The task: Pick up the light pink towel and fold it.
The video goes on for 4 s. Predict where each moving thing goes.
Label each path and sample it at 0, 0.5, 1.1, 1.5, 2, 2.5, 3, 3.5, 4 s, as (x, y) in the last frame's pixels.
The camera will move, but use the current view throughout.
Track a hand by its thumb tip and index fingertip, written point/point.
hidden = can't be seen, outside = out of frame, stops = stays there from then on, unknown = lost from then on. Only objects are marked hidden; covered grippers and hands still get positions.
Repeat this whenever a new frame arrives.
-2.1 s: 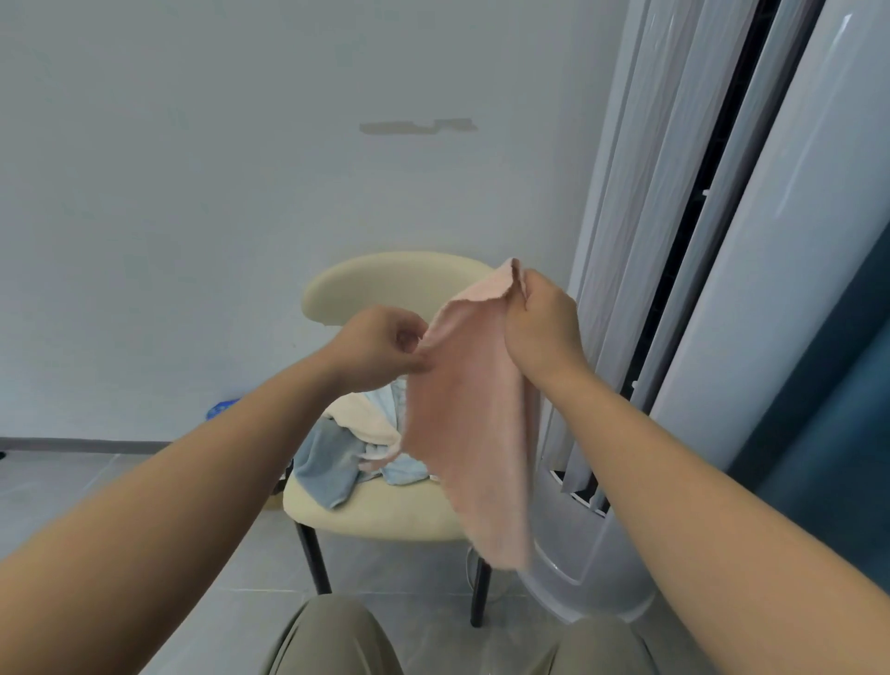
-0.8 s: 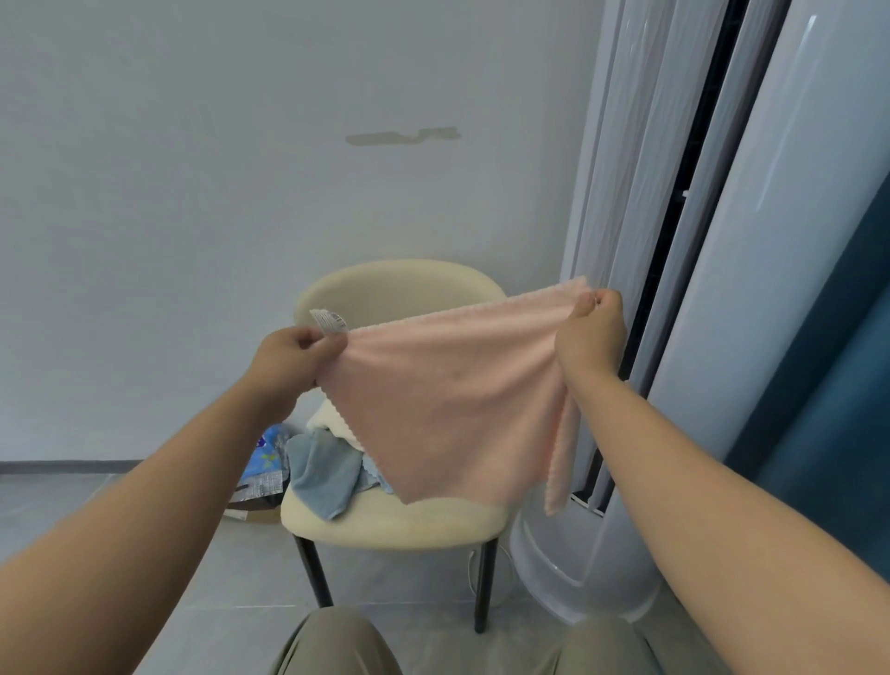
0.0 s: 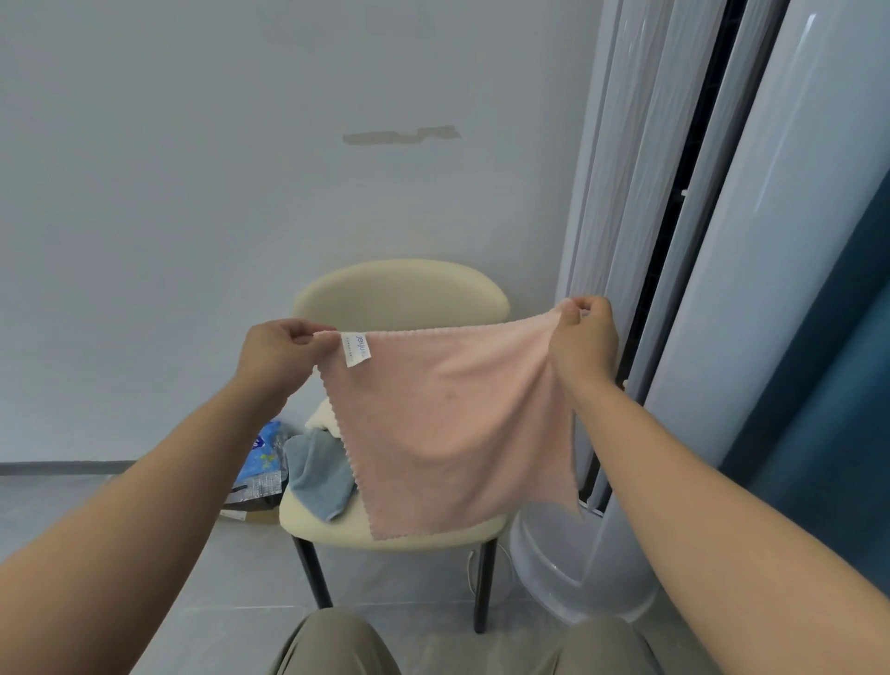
light pink towel: (448, 422) (429, 409) (422, 387) (442, 407) (436, 383) (419, 416) (426, 427) (393, 417) (416, 458)
left hand: (334, 336)/(335, 335) (318, 326)/(325, 310) (357, 248)/(380, 238) (427, 275)/(435, 253) (422, 275)/(428, 258) (423, 280)/(417, 261) (422, 291)/(422, 298) (411, 301)/(417, 302) (400, 312)/(400, 317)
right hand: (578, 304)/(571, 305) (561, 323)/(544, 304) (532, 253)/(518, 242) (463, 257)/(456, 249) (452, 264)/(435, 264) (435, 278)/(432, 277) (431, 295)/(452, 302) (420, 322)/(430, 328) (388, 419)/(437, 396)

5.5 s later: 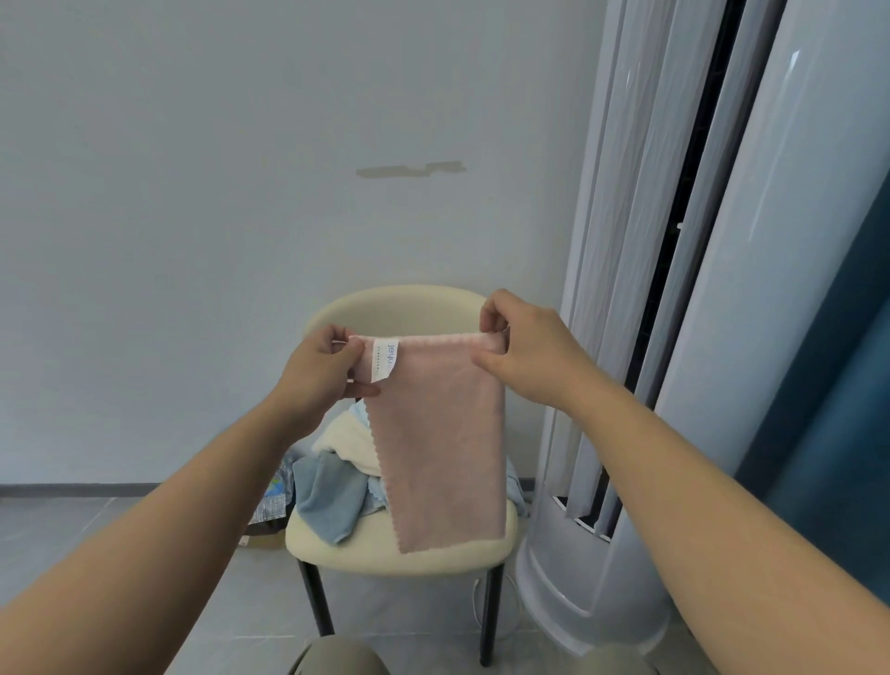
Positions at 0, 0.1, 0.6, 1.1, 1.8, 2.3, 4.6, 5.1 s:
light pink towel: (439, 437) (435, 432) (432, 446) (413, 444) (458, 444) (481, 434) (511, 411) (503, 409)
left hand: (356, 340)/(360, 347) (357, 337)/(360, 345) (411, 359)/(404, 346) (415, 358)/(422, 370) (429, 434)/(423, 430) (403, 465)/(401, 471) (459, 198)/(473, 224) (473, 237)/(490, 242)
right hand: (480, 352)/(485, 333) (484, 353)/(488, 335) (489, 361)/(499, 366) (456, 401)/(455, 351) (486, 319)/(488, 334) (541, 285)/(541, 302) unknown

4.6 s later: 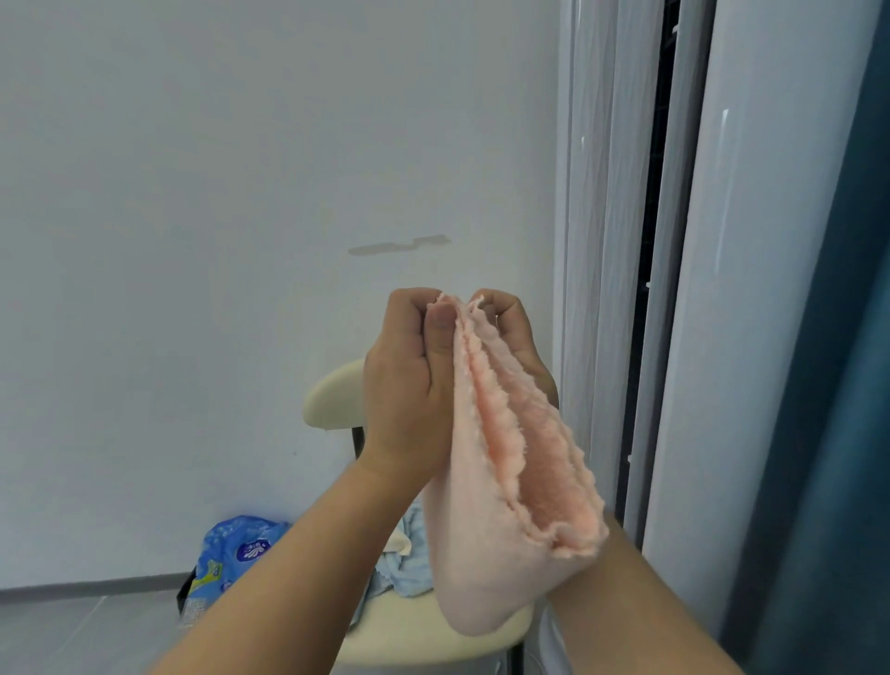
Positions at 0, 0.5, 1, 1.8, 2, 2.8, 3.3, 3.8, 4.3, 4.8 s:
light pink towel: (501, 487) (495, 483) (472, 483) (413, 466) (414, 466) (400, 474) (398, 484) (404, 496) (432, 503) (454, 546)
left hand: (437, 298)/(452, 317) (453, 325)/(470, 327) (431, 353)/(433, 394) (394, 362)/(383, 397) (388, 366)/(377, 399) (375, 379)/(367, 408) (356, 386)/(348, 418) (356, 398)/(346, 436) (368, 407)/(385, 443) (431, 489)/(424, 505)

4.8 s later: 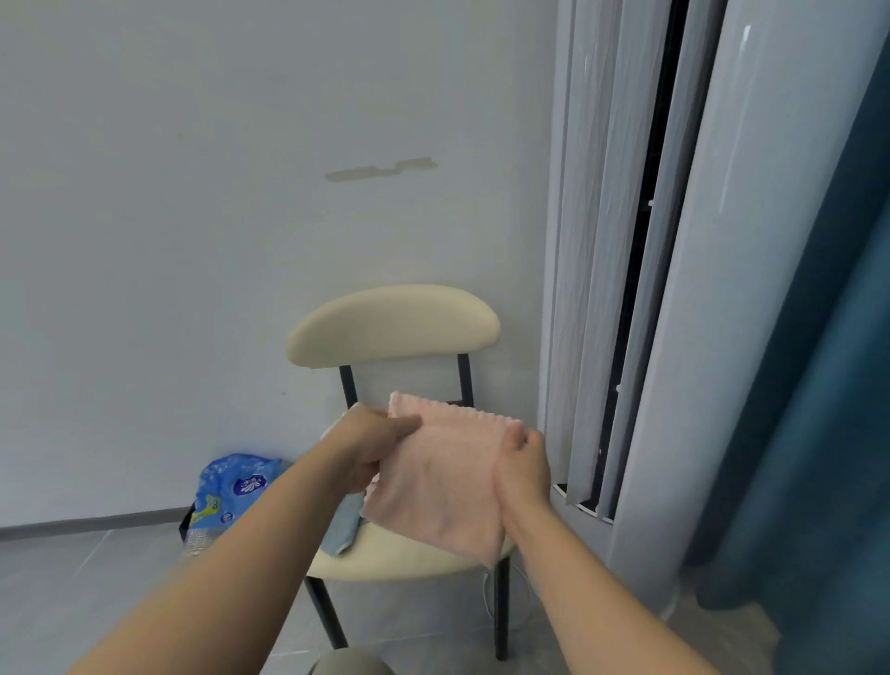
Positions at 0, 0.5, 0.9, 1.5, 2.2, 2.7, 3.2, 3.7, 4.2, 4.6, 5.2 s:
light pink towel: (442, 473) (465, 446) (451, 469) (464, 436) (443, 476) (425, 482) (417, 507) (413, 503) (439, 487) (456, 446) (450, 424)
left hand: (418, 420)/(412, 435) (407, 390)/(405, 418) (396, 408)/(400, 435) (451, 369)/(473, 370) (427, 385)/(444, 393) (437, 398)/(449, 406) (444, 419)/(456, 419) (442, 431)/(435, 431) (427, 457)/(429, 453) (425, 467)/(426, 471) (428, 431)/(426, 441)
right hand: (523, 422)/(509, 435) (533, 373)/(526, 389) (496, 423)/(488, 458) (480, 391)/(467, 412) (484, 425)/(480, 344) (445, 417)/(464, 424) (432, 426)/(437, 431) (437, 461)/(437, 453) (447, 418)/(453, 425) (480, 391)/(480, 396) (483, 404)/(480, 407)

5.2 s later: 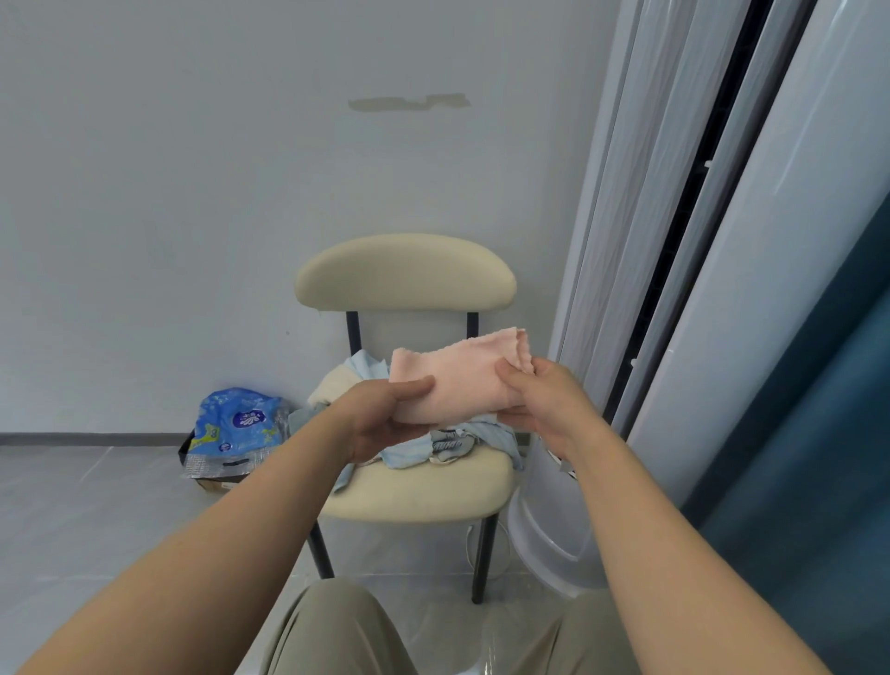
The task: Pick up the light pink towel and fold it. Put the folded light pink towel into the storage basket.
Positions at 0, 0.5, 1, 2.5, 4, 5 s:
light pink towel: (460, 379) (464, 362) (464, 364) (461, 452) (3, 91) outside
left hand: (437, 383)/(433, 393) (427, 369)/(425, 350) (420, 349)/(427, 347) (470, 446)/(467, 438) outside outside
right hand: (497, 362)/(492, 365) (506, 362)/(496, 365) (510, 352)/(507, 354) (457, 400)/(469, 359) (113, 56)/(115, 84) outside

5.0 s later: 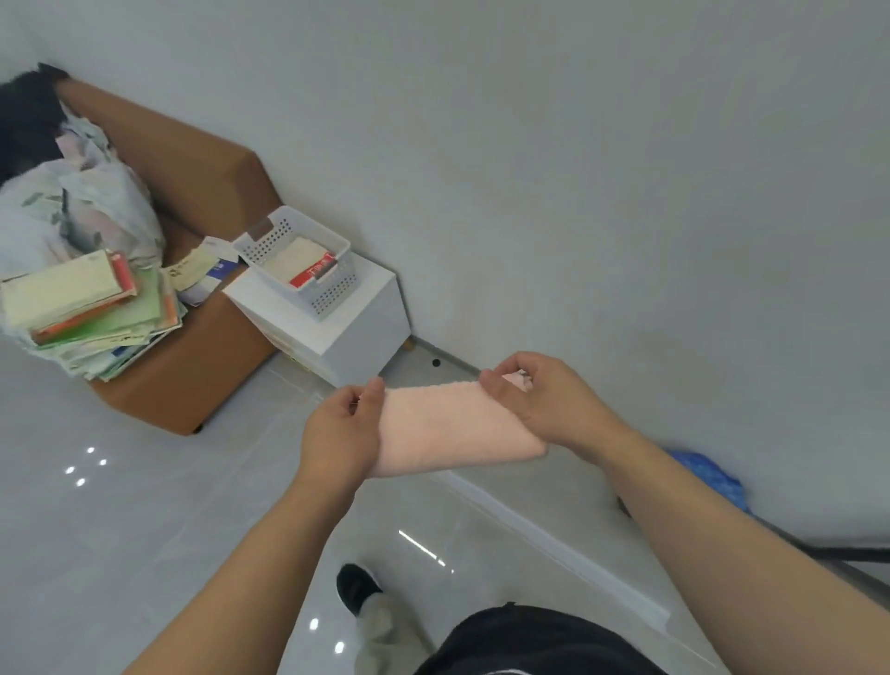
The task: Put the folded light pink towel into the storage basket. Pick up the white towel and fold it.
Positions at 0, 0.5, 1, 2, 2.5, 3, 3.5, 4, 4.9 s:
light pink towel: (452, 426) (272, 296) (260, 213) (255, 209) (271, 227) (272, 224) (278, 237) (252, 183) hidden
left hand: (372, 375)/(384, 402) (251, 269)/(256, 282) (243, 222)/(244, 227) (239, 232)/(244, 234) (246, 247)/(262, 237) (259, 246)/(274, 240) (266, 257)/(302, 237) (267, 211)/(273, 219) (552, 455)/(540, 452)
right hand: (481, 372)/(492, 386) (319, 290)/(326, 281) (301, 206)/(310, 199) (286, 215)/(301, 214) (283, 227)/(307, 234) (290, 239)/(302, 236) (265, 265)/(273, 268) (291, 213)/(286, 214) (607, 491)/(588, 485)

